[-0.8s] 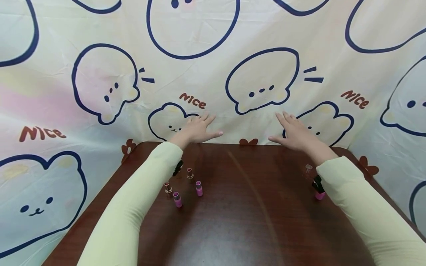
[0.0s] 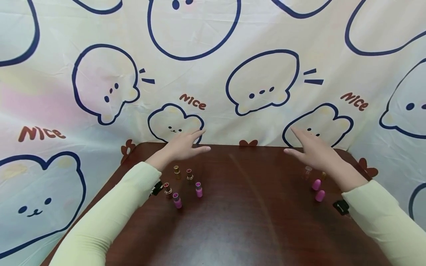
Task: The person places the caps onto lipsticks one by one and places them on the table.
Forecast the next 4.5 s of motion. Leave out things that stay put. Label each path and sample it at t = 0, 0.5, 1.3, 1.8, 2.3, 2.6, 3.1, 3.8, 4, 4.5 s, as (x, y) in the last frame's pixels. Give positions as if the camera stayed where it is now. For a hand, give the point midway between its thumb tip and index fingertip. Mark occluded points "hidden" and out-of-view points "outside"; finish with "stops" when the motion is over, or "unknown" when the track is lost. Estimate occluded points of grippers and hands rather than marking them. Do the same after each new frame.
pink lipstick: (177, 200) (177, 200) (177, 200) (177, 200) (178, 199) (178, 199) (178, 198) (186, 198) (189, 197) (203, 194)
pink lipstick cap: (320, 196) (320, 196) (320, 196) (320, 196) (319, 195) (319, 196) (320, 194) (317, 191) (312, 188) (298, 184)
left hand: (204, 139) (191, 151) (177, 177) (175, 190) (176, 201) (176, 204) (177, 203) (182, 202) (185, 201) (198, 199)
right hand: (283, 139) (294, 150) (309, 170) (314, 185) (317, 192) (315, 195) (315, 195) (310, 193) (306, 192) (293, 185)

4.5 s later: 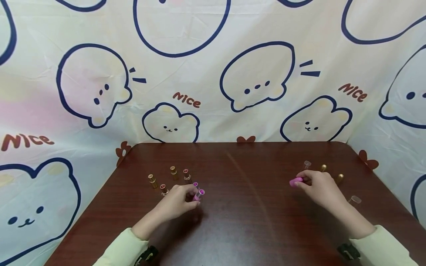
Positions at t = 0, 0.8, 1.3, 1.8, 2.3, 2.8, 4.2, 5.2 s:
pink lipstick: (199, 195) (214, 187) (220, 183) (225, 177) (231, 175) stops
pink lipstick cap: (296, 181) (276, 181) (267, 180) (259, 176) (252, 174) (250, 175) (245, 179) (244, 175)
left hand: (195, 201) (212, 191) (219, 187) (224, 181) (230, 176) (232, 176) (235, 180) (229, 178)
right hand: (292, 182) (273, 181) (263, 180) (255, 176) (249, 174) (247, 175) (242, 179) (240, 175)

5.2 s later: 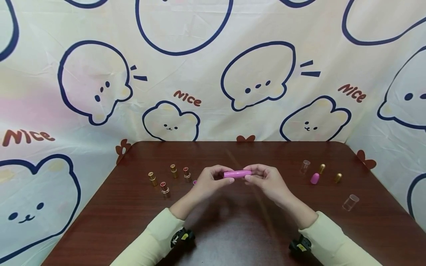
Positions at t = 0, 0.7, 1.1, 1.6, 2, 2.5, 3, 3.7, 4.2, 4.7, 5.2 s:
pink lipstick: (232, 174) (241, 164) (250, 161) (256, 160) (259, 159) stops
pink lipstick cap: (244, 174) (252, 163) (258, 158) (262, 155) stops
left hand: (229, 176) (207, 177) (187, 178) (163, 178) (159, 181) (162, 190) (162, 191) (163, 193) (164, 194) (166, 193) (167, 191)
right hand: (240, 173) (249, 162) (253, 158) (258, 155) (259, 153) (256, 153) (256, 153) (255, 156) (254, 156) (258, 153) (266, 154)

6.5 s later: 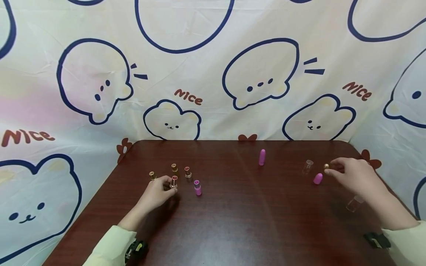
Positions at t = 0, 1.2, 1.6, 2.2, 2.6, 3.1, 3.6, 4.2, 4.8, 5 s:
rose-gold lipstick: (174, 183) (181, 175) (185, 172) (189, 168) (192, 166) (197, 163) (205, 161) (213, 161) (223, 162) (226, 163)
clear lipstick cap: (354, 203) hidden hidden hidden (338, 192) (319, 177) (298, 168) (277, 164) (264, 163) (260, 164)
left hand: (171, 187) (176, 181) (180, 178) (184, 174) (186, 171) (190, 168) (198, 166) (209, 164) (218, 165) (221, 166)

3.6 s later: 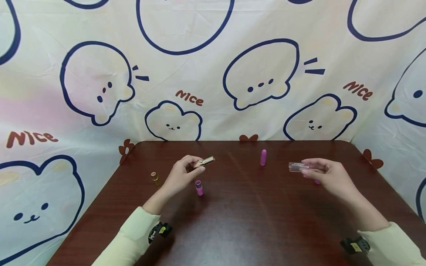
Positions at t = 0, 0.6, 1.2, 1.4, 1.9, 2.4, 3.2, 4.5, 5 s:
rose-gold lipstick: (206, 161) (214, 161) (224, 163) (227, 164) (231, 165) (234, 167) (236, 168) (235, 160) (241, 156)
clear lipstick cap: (299, 168) (278, 164) (265, 163) (261, 164) (254, 166) (248, 167) (245, 168) (243, 158) (247, 154)
left hand: (199, 166) (210, 164) (219, 165) (222, 166) (227, 168) (230, 170) (232, 171) (208, 165) (195, 173)
right hand: (298, 166) (276, 163) (263, 163) (260, 164) (252, 166) (247, 167) (243, 169) (242, 157) (246, 150)

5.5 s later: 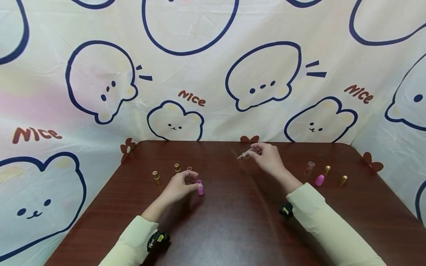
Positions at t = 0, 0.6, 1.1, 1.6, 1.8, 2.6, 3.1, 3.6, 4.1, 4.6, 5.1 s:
left hand: (196, 181) (198, 188) (198, 190) (199, 192) (198, 192) (198, 192) stops
right hand: (245, 150) (240, 153) (242, 155) (242, 156) (242, 157) (245, 152) (253, 151) (274, 154) (296, 158) (314, 170) (315, 179)

